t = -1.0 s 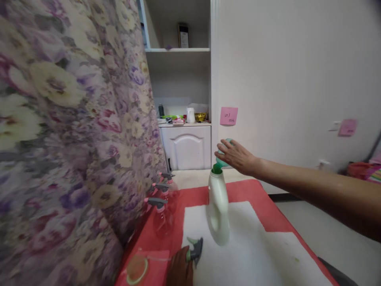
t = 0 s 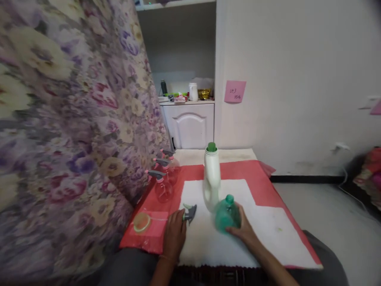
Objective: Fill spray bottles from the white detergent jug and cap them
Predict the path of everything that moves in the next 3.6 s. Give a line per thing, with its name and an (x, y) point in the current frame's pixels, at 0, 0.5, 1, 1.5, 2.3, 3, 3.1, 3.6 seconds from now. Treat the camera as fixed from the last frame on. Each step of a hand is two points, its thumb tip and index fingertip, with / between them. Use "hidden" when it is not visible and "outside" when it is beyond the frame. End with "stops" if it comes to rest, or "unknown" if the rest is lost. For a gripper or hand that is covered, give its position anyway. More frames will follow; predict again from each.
green spray bottle body: (225, 180) (223, 217) (223, 221) (221, 222) (223, 225) (225, 228) stops
grey and green spray head: (190, 213) (191, 208) (189, 197) (181, 183) (218, 200) (216, 205) (217, 205) (214, 207)
left hand: (183, 220)/(185, 211) (187, 215)/(186, 208) (192, 207)/(187, 196) (193, 194)/(191, 190) (226, 208)/(222, 203) (223, 215)/(221, 209) (223, 215)/(220, 208) (224, 216)/(217, 212)

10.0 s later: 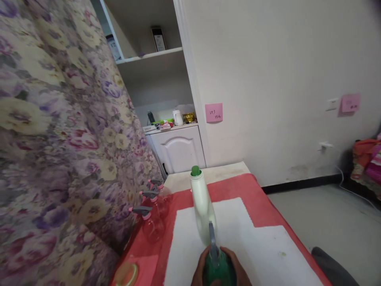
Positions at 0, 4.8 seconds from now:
green spray bottle body: (218, 270) (150, 252)
grey and green spray head: (213, 245) (135, 234)

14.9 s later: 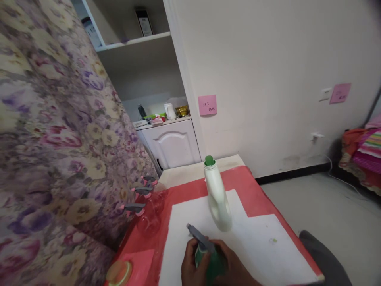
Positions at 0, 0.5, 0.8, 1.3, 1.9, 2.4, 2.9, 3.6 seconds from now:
green spray bottle body: (213, 263) (214, 264) (214, 264) (210, 266) (210, 266) (212, 266) (209, 256) (203, 243)
grey and green spray head: (201, 240) (201, 239) (197, 235) (175, 236) (183, 219) (189, 237) (182, 238) (180, 238)
left hand: (207, 249)/(202, 240) (210, 249)/(203, 239) (207, 246)/(201, 238) (186, 241)/(182, 227) (177, 234)/(181, 220) (176, 249)/(187, 235) (171, 254)/(179, 237) (170, 252)/(176, 237)
right hand: outside/(208, 244) outside/(208, 244) outside/(208, 245) outside/(208, 244) outside/(209, 245) outside/(210, 246) (214, 278)/(209, 238) (208, 261)/(208, 225)

